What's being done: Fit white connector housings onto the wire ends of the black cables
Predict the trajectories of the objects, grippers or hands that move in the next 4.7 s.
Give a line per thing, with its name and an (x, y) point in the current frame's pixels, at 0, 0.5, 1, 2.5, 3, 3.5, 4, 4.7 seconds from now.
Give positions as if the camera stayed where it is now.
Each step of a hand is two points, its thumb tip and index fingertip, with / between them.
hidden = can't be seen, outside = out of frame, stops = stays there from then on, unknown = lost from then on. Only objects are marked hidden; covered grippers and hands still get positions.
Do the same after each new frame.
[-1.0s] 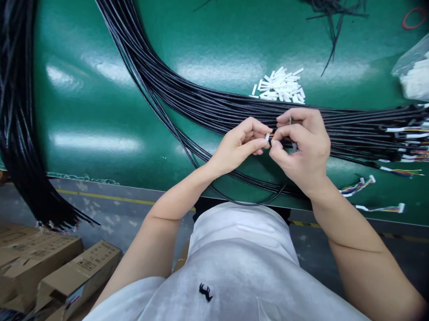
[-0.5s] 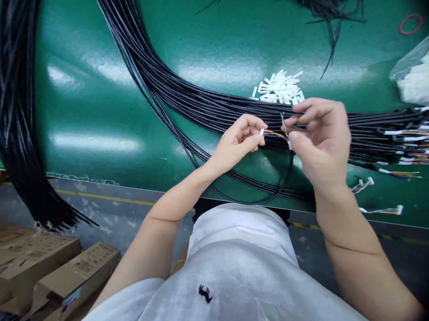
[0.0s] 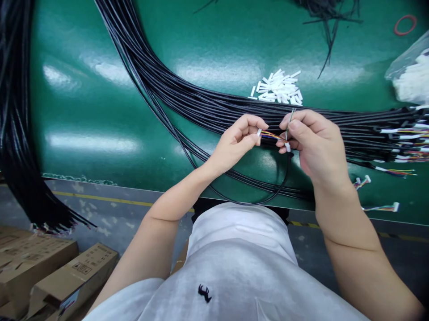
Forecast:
white connector housing: (259, 133) (258, 134) hidden (266, 136) (267, 137) (267, 138) (266, 137) (265, 134)
left hand: (266, 134)/(264, 129) (263, 135)/(264, 131) (274, 135)/(266, 141) (275, 137)/(268, 133) (274, 140)/(268, 133) (272, 141)/(267, 135) (275, 142)/(266, 140) (272, 140)/(269, 131)
right hand: (285, 120)/(283, 127) (284, 120)/(283, 130) (272, 141)/(273, 146) (277, 144)/(277, 148) (280, 142)/(277, 145) (277, 141)/(273, 148) (274, 142)/(275, 148) (283, 135)/(287, 138)

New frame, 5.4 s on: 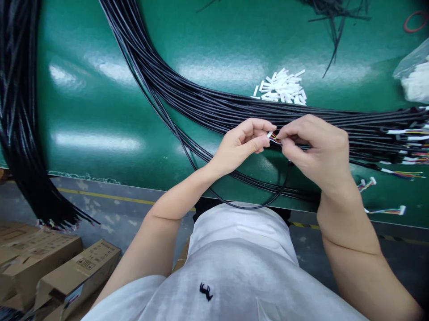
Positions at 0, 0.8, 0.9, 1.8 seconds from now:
white connector housing: (269, 135) (270, 137) (269, 137) (262, 140)
right hand: (287, 137)/(279, 144) (283, 136)/(273, 147) (281, 137)/(273, 147) (277, 147)/(282, 131)

